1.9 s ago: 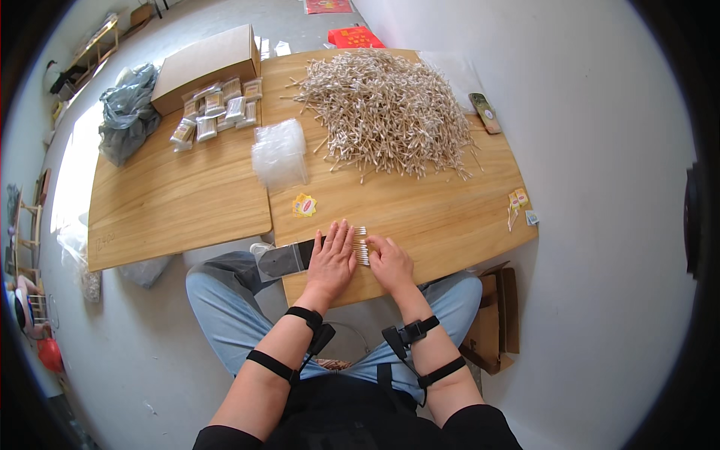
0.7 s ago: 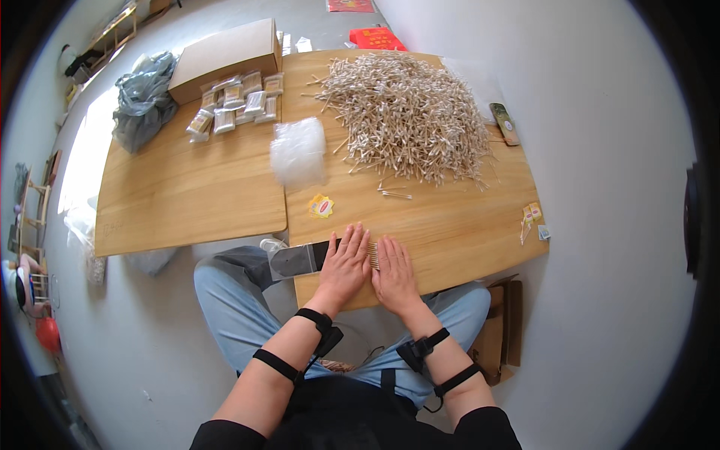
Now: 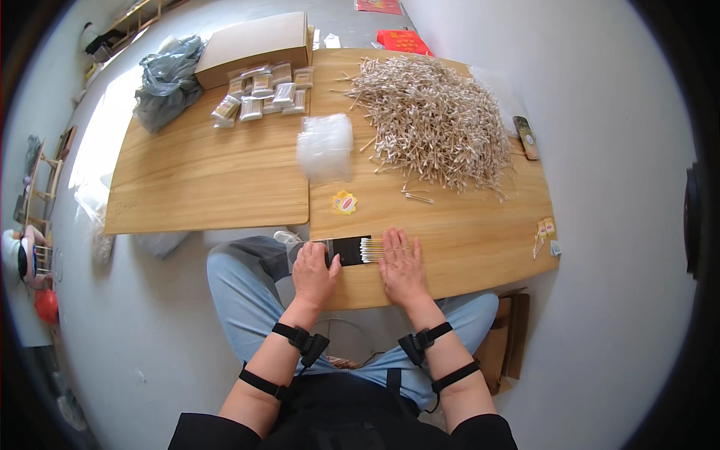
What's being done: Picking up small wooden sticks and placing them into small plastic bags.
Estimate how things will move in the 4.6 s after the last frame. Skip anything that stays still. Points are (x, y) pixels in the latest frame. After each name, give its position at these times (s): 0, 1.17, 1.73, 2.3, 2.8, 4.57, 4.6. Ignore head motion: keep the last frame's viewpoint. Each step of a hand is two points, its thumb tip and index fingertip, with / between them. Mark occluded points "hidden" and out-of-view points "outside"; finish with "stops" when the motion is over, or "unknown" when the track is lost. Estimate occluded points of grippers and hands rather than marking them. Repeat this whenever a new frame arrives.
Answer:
row of wooden cotton swabs: (377, 250) (334, 251) (331, 254) stops
left hand: (336, 257)/(324, 252) (302, 240)/(299, 240) (310, 233)/(306, 245) (304, 234)/(302, 240) (308, 235)/(305, 238) (316, 248)/(306, 235) (325, 251)/(314, 231)
right hand: (381, 261)/(387, 233) (341, 265)/(347, 234) (333, 272)/(350, 233) (332, 274)/(350, 235) (330, 274)/(347, 234) (333, 277)/(340, 240) (334, 277)/(341, 240)

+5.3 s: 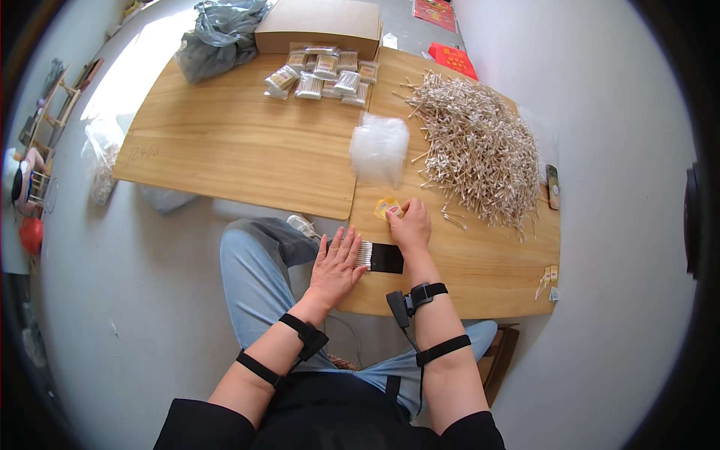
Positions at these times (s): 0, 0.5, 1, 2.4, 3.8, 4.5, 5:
black flat card: (371, 256) (373, 256) (367, 255) hidden (367, 258) (364, 257) (361, 245)
yellow paper label: (391, 209) (407, 204) (379, 249) (376, 256) hidden hidden (355, 255)
right hand: (390, 212)/(404, 208) (406, 205)/(409, 206) (383, 248)/(388, 245) (380, 255)/(384, 251) (364, 249)/(368, 250) (422, 271)/(438, 256) (413, 263)/(430, 248)

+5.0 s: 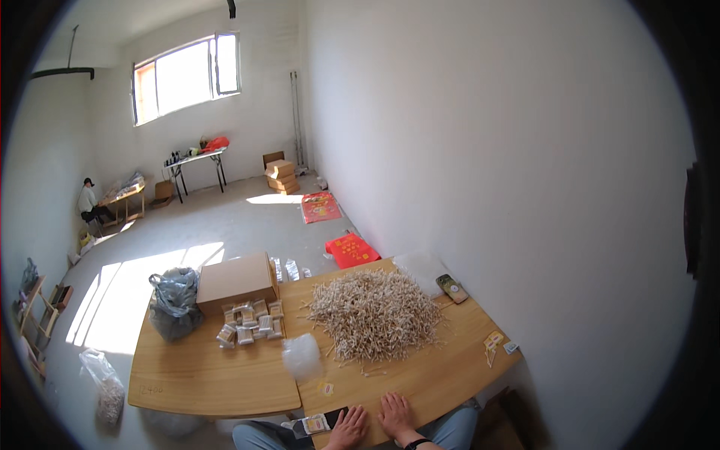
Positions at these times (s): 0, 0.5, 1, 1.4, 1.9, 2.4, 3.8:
bunch of wooden cotton swabs: (378, 374) (378, 374) (378, 374) (380, 379) (369, 406) stops
right hand: (378, 413)/(383, 397) (381, 417)/(386, 401) (389, 403)/(394, 386) (385, 387)/(383, 376) (380, 416)/(379, 403) (377, 376)/(377, 373) (366, 368)/(374, 363)

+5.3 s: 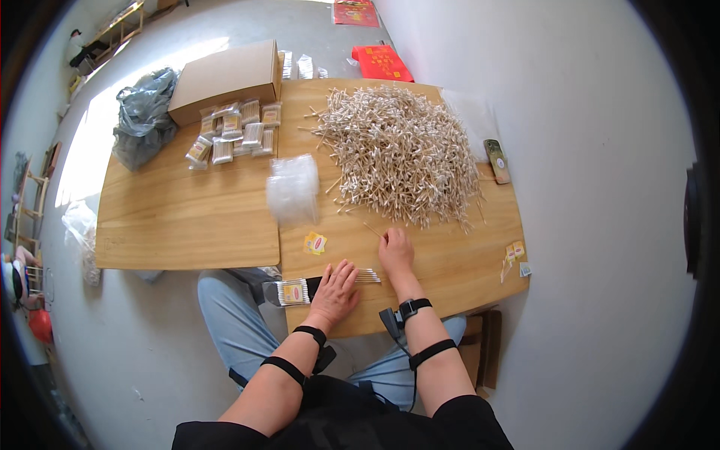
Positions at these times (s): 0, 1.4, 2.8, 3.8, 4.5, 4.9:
right hand: (380, 238)/(385, 236) (362, 216)/(362, 207) (357, 241)/(362, 232) (360, 224)/(361, 219) (366, 268)/(369, 262) (369, 273)/(372, 271)

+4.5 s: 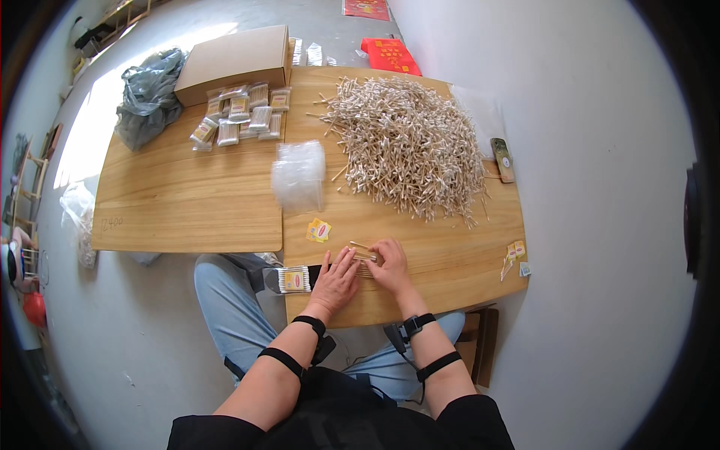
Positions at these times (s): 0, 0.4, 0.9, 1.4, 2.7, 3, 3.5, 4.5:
right hand: (369, 258)/(372, 252) (371, 263)/(374, 261) (373, 260)/(377, 258) (375, 261)/(380, 260) (367, 280)/(379, 251) (358, 279)/(366, 250) (356, 274)/(363, 248) (355, 266)/(364, 240)

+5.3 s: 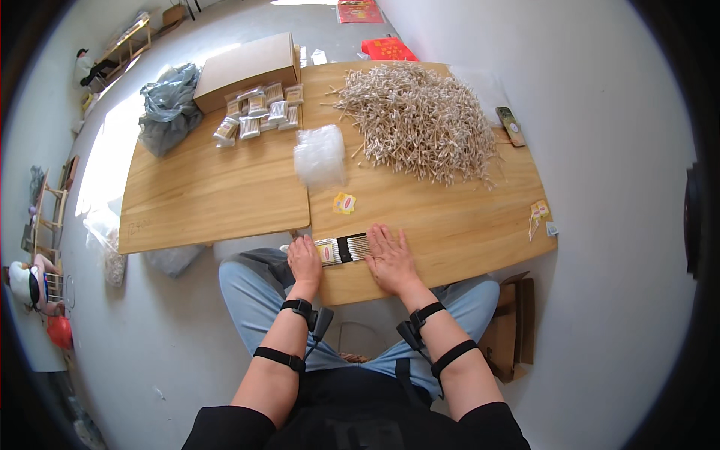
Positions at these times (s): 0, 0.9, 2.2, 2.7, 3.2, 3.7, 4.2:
bunch of wooden cotton swabs: (362, 246) (350, 250) hidden (328, 253) (328, 253) (329, 253) (320, 255)
left hand: (308, 239)/(304, 241) (303, 238)/(303, 239) (305, 235)/(306, 253) (296, 238)/(298, 246) (302, 239)/(300, 246) (308, 241)/(299, 233) (389, 269)/(390, 252)
right hand: (368, 256)/(372, 230) (345, 261)/(351, 233) unknown

